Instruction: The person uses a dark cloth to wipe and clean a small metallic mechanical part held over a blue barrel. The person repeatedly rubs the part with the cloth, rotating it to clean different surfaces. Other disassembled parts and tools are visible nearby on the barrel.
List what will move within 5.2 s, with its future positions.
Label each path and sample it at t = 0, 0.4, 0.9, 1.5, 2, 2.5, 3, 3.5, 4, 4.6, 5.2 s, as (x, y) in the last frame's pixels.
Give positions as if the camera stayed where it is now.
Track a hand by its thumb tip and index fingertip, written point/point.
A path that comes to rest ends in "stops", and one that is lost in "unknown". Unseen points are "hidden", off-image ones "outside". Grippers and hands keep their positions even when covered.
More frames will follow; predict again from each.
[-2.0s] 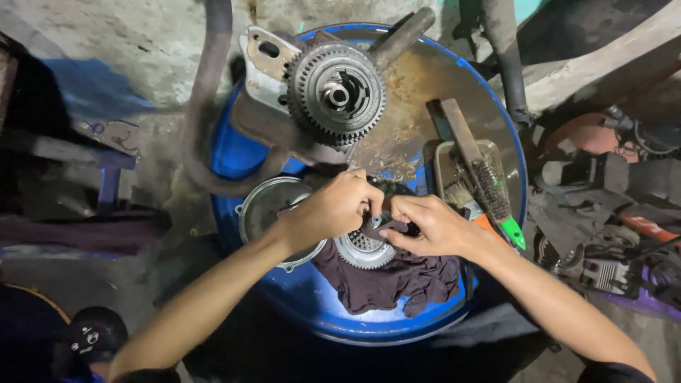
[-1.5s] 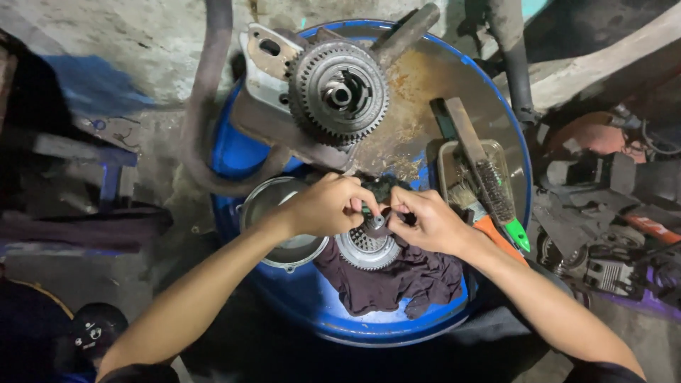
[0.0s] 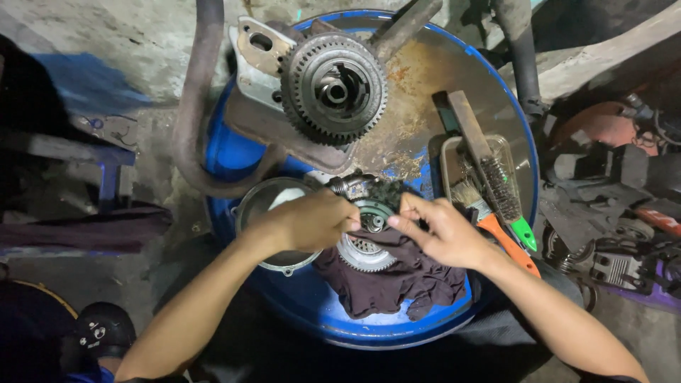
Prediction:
left hand: (351, 223)/(342, 238) (338, 220)/(331, 233) (346, 215)/(335, 226) (357, 216)/(347, 227) (394, 206)/(384, 211) (376, 210)/(386, 198) (376, 217)/(382, 203) (369, 216)/(397, 189) (361, 244)/(389, 213) (393, 240)/(371, 224) (399, 238)/(386, 201)
right hand: (392, 220)/(408, 231) (385, 225)/(404, 231) (388, 221)/(407, 228) (394, 207)/(416, 210) (400, 219)/(426, 212) (388, 218)/(420, 211) (398, 219)/(427, 206) (402, 226)/(423, 214) (409, 209)/(428, 202) (417, 208)/(435, 199) (389, 241)/(422, 233)

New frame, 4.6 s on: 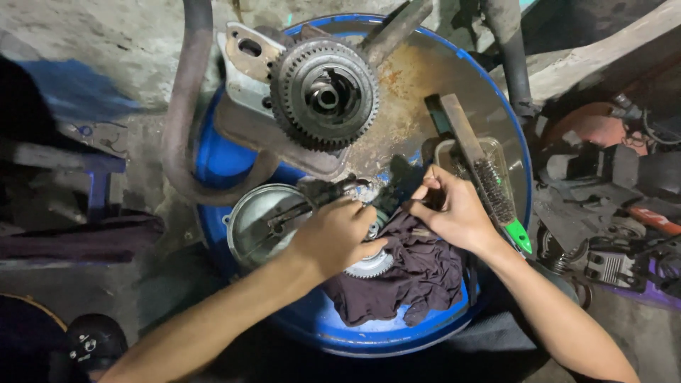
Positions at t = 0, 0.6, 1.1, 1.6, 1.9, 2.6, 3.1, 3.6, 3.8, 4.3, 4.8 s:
dark purple cloth: (404, 276) (400, 284) (401, 280) (395, 282) stops
left hand: (386, 241)/(364, 226) (393, 240)/(379, 203) (376, 242)/(373, 218) (357, 222)/(349, 230) (351, 226)/(345, 230) (352, 233)/(347, 240) (353, 231)/(339, 248) (352, 230)/(332, 252) (353, 233)/(332, 258) stops
right hand: (410, 208)/(428, 200) (382, 244)/(416, 234) (382, 230)/(413, 226) (383, 240)/(413, 229) (385, 233)/(414, 233) (387, 240)/(415, 237) (390, 245)/(421, 240) (386, 234)/(417, 240) (386, 240)/(420, 235) (393, 248)/(426, 242) (394, 252)/(421, 244)

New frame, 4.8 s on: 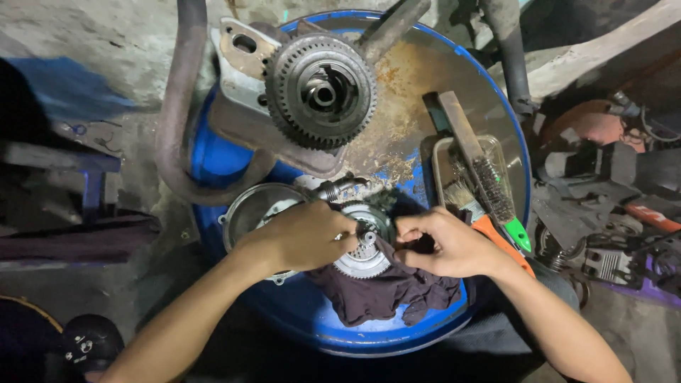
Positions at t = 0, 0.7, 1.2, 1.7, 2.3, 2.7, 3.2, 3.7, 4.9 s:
left hand: (353, 238)/(334, 255) (344, 261)/(321, 279) (348, 251)/(330, 272) (343, 244)/(323, 267) (346, 257)/(329, 275) (348, 245)/(330, 267) (356, 266)/(334, 285) (359, 260)/(341, 282) (358, 271)/(332, 288)
right hand: (394, 254)/(422, 246) (381, 241)/(399, 254) (386, 253)/(396, 267) (392, 269)/(396, 286) (389, 264)/(398, 278) (391, 262)/(394, 278) (391, 255)/(415, 257) (388, 269)/(414, 270) (391, 264)/(416, 267)

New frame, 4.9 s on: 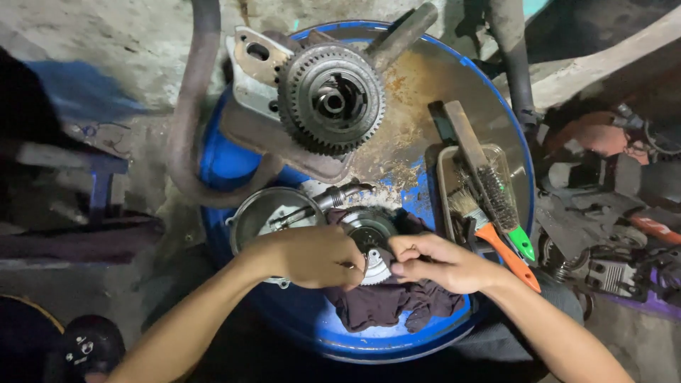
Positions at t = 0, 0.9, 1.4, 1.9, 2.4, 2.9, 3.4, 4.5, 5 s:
left hand: (362, 275)/(337, 291) (364, 268)/(350, 289) (363, 253)/(357, 274) (361, 226)/(347, 244) (370, 265)/(358, 287) (362, 238)/(341, 257) (350, 267)/(327, 272) (363, 252)/(364, 228) (354, 218)/(364, 209)
right hand: (394, 269)/(419, 272) (396, 271)/(420, 274) (398, 276)/(415, 284) (408, 229)/(419, 239) (395, 248)/(405, 264) (412, 272)/(410, 286) (390, 242)/(402, 252) (411, 199)/(418, 200) (397, 211)/(391, 205)

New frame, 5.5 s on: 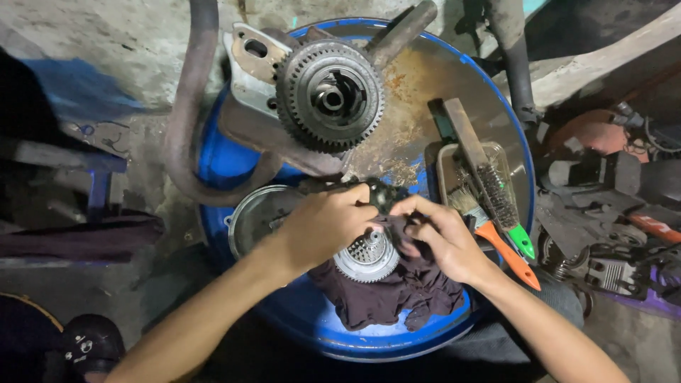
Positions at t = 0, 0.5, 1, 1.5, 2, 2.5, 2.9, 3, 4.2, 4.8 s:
dark purple cloth: (397, 290) (396, 294) (388, 294) (387, 297) (381, 296) (386, 297) (380, 300) (380, 300) (384, 297) (393, 291)
left hand: (373, 222)/(368, 219) (347, 239)/(348, 262) (358, 244)/(352, 271) (356, 255)/(355, 278) (360, 232)/(346, 249) (357, 245)/(330, 264) (353, 266)/(331, 274) (349, 264)/(342, 266) (370, 252)/(367, 235) (374, 250)/(382, 238)
right hand: (408, 231)/(387, 225) (393, 241)/(392, 264) (390, 262)/(385, 275) (388, 257)/(389, 273) (379, 274)/(387, 286) (387, 242)/(383, 234) (354, 258)/(365, 237) (359, 245)/(362, 239) (376, 246)/(375, 235) (409, 223)/(401, 205)

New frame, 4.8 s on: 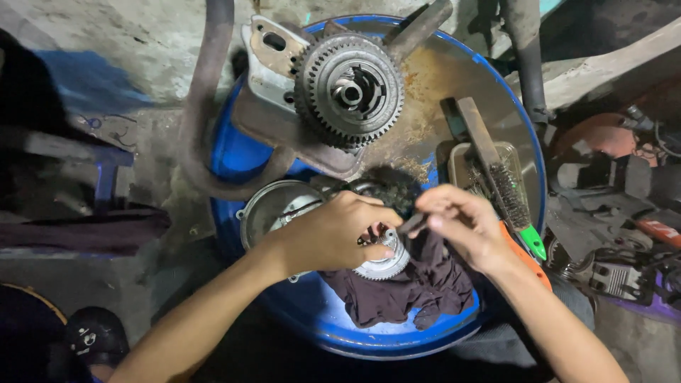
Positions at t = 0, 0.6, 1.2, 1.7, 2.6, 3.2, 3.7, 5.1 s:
left hand: (392, 245)/(400, 233) (400, 242)/(407, 239) (397, 246)/(402, 239) (380, 270)/(357, 278) (375, 258)/(362, 273) (364, 254)/(356, 272) (353, 233)/(345, 250) (357, 223)/(348, 236)
right hand: (426, 220)/(418, 201) (400, 245)/(389, 242) (399, 251)/(393, 246) (400, 258)/(385, 252) (394, 265)/(391, 254) (400, 250)/(396, 256) (401, 241)/(397, 244) (397, 234)/(397, 235)

